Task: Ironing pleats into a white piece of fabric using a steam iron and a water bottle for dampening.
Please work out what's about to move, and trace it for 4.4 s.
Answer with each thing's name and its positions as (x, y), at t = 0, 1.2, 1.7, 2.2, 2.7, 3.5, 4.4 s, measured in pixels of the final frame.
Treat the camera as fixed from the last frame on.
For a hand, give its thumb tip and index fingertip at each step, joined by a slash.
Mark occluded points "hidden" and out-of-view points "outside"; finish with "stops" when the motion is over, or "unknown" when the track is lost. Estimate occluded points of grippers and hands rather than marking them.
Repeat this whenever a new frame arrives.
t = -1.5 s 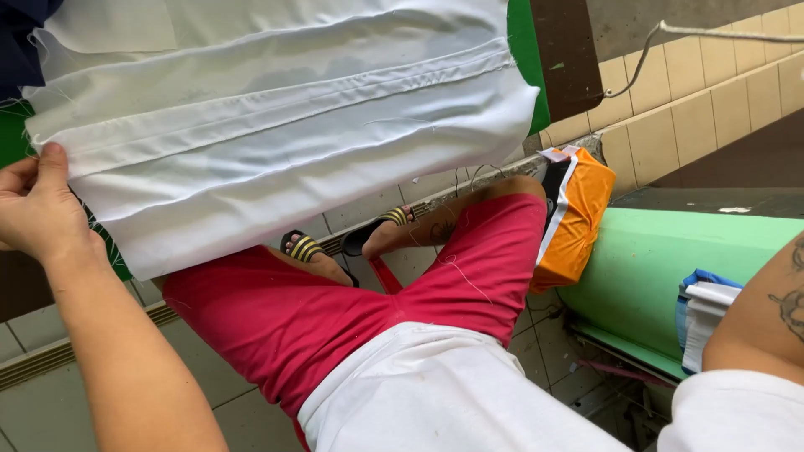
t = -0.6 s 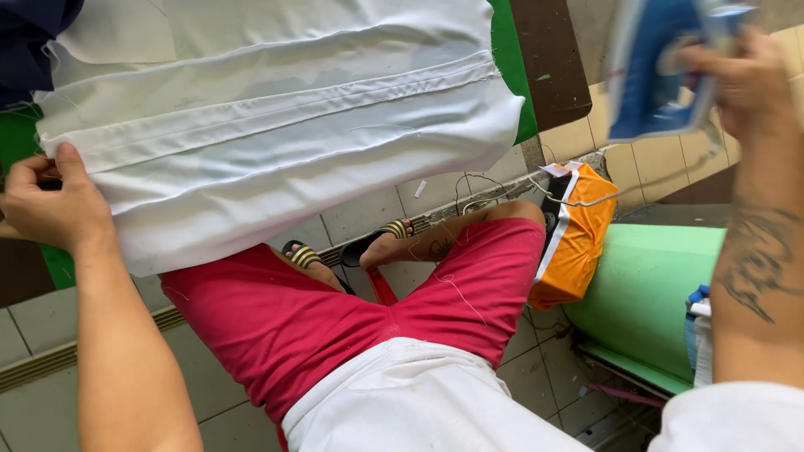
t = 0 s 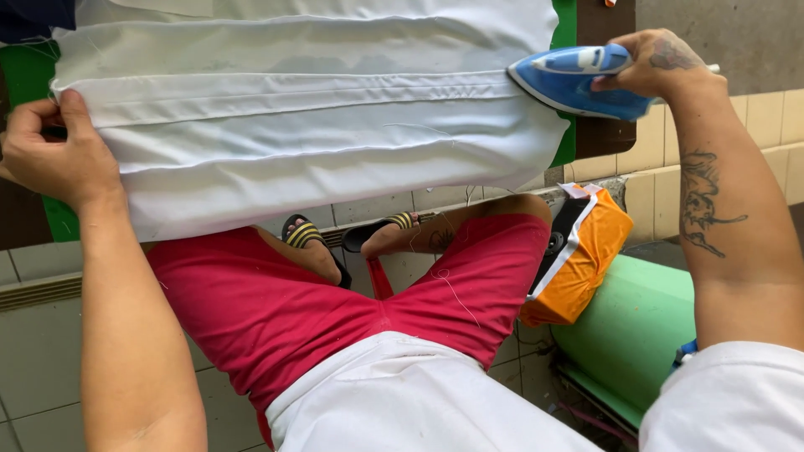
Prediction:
blue and white steam iron: (575, 83) (359, 87) (220, 85) (174, 88) (160, 104) (680, 33) (620, 82)
white pleated fabric: (308, 100) hidden hidden (279, 103) (252, 122) (330, 85) (353, 87)
right hand: (597, 88)/(597, 64) (365, 94)/(369, 69) (223, 87)/(227, 64) (146, 82)/(176, 50) (133, 99)/(175, 69) (657, 69)/(689, 45) (597, 115)/(620, 111)

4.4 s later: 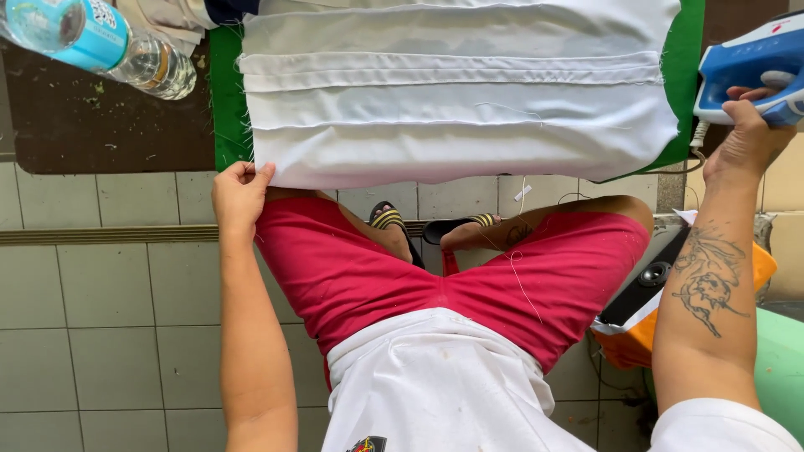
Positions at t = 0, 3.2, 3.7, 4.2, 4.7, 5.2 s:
blue and white steam iron: (756, 75) hidden (701, 103) stops
white pleated fabric: (455, 75) (420, 53) (438, 92) (458, 91) (456, 98) (449, 97)
left hand: (274, 168)/(266, 178) (314, 54)/(312, 60) (296, 146)/(284, 98) (263, 155)/(241, 146) (278, 174)/(276, 186) (216, 167)/(201, 166)
right hand: (722, 112)/(752, 107) (554, 45)/(558, 37) (532, 148)/(549, 88) (585, 150)/(590, 146) (593, 170)/(591, 168) (604, 205)/(619, 199)

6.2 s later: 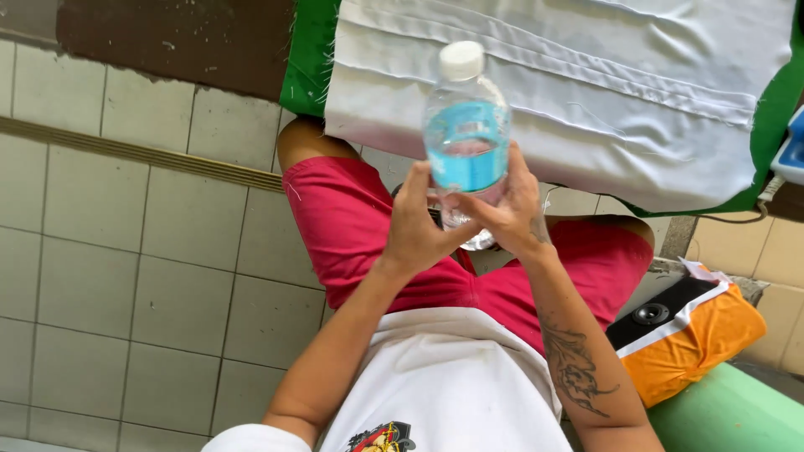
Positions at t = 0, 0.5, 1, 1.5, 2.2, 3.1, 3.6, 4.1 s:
clear water bottle with blue label: (467, 148) (401, 191) (398, 160) (474, 186) (546, 199) (540, 203) (507, 191) (534, 200)
left hand: (474, 207)/(437, 168) (347, 106)/(345, 46) (345, 115)/(340, 45) (346, 114)/(345, 46) (371, 118)/(375, 61) (366, 120)/(363, 46) (373, 118)/(366, 45) (349, 90)/(348, 50)
right hand: (444, 208)/(475, 147) (391, 188)/(388, 172) (394, 129)/(363, 155) (491, 161)/(448, 180) (584, 178)/(537, 175) (583, 183)/(524, 189) (555, 174)/(505, 175) (579, 180)/(515, 195)

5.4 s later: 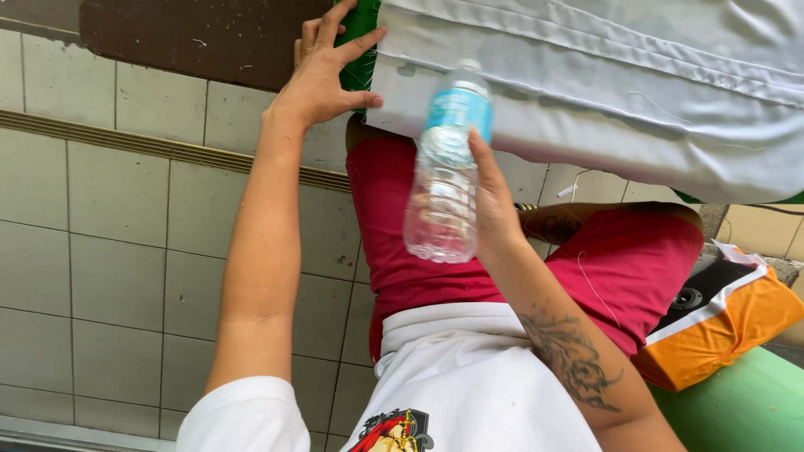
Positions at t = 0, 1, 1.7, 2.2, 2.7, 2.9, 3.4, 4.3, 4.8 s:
clear water bottle with blue label: (451, 163) (435, 160) (572, 115) outside (306, 18) (306, 18) hidden hidden hidden
left hand: (383, 106)/(384, 34) (383, 101)/(347, 26) (548, 229)/(533, 156) (299, 17)/outside unknown
right hand: (466, 133)/(424, 161) (453, 136)/(418, 143) (544, 172)/(602, 112) outside outside outside (782, 174)/outside outside (770, 165)/outside

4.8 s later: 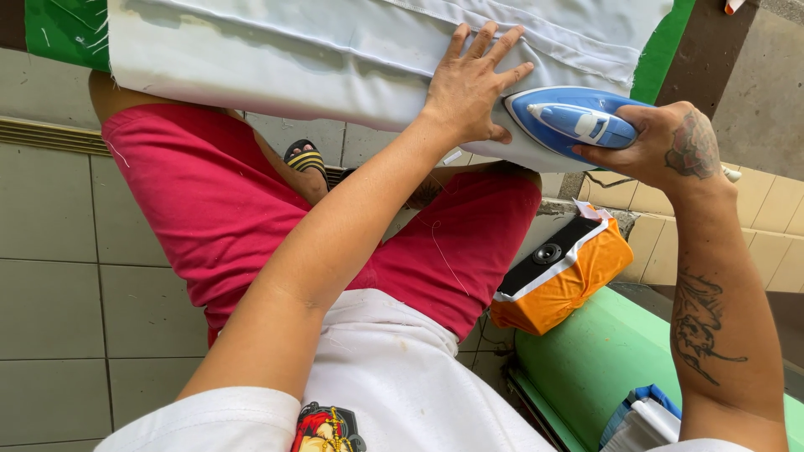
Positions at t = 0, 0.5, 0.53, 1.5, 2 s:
blue and white steam iron: (574, 123) (557, 114) (555, 113) (505, 105) (495, 94)
left hand: (508, 142)/(530, 63) (477, 115)/(477, 63) (473, 118)/(477, 58) (436, 101)/(444, 41) (412, 94)/(417, 38)
right hand: (581, 152)/(629, 147) (568, 140)/(621, 137) (566, 140)/(617, 135) (527, 129)/(555, 111) (515, 122)/(545, 106)

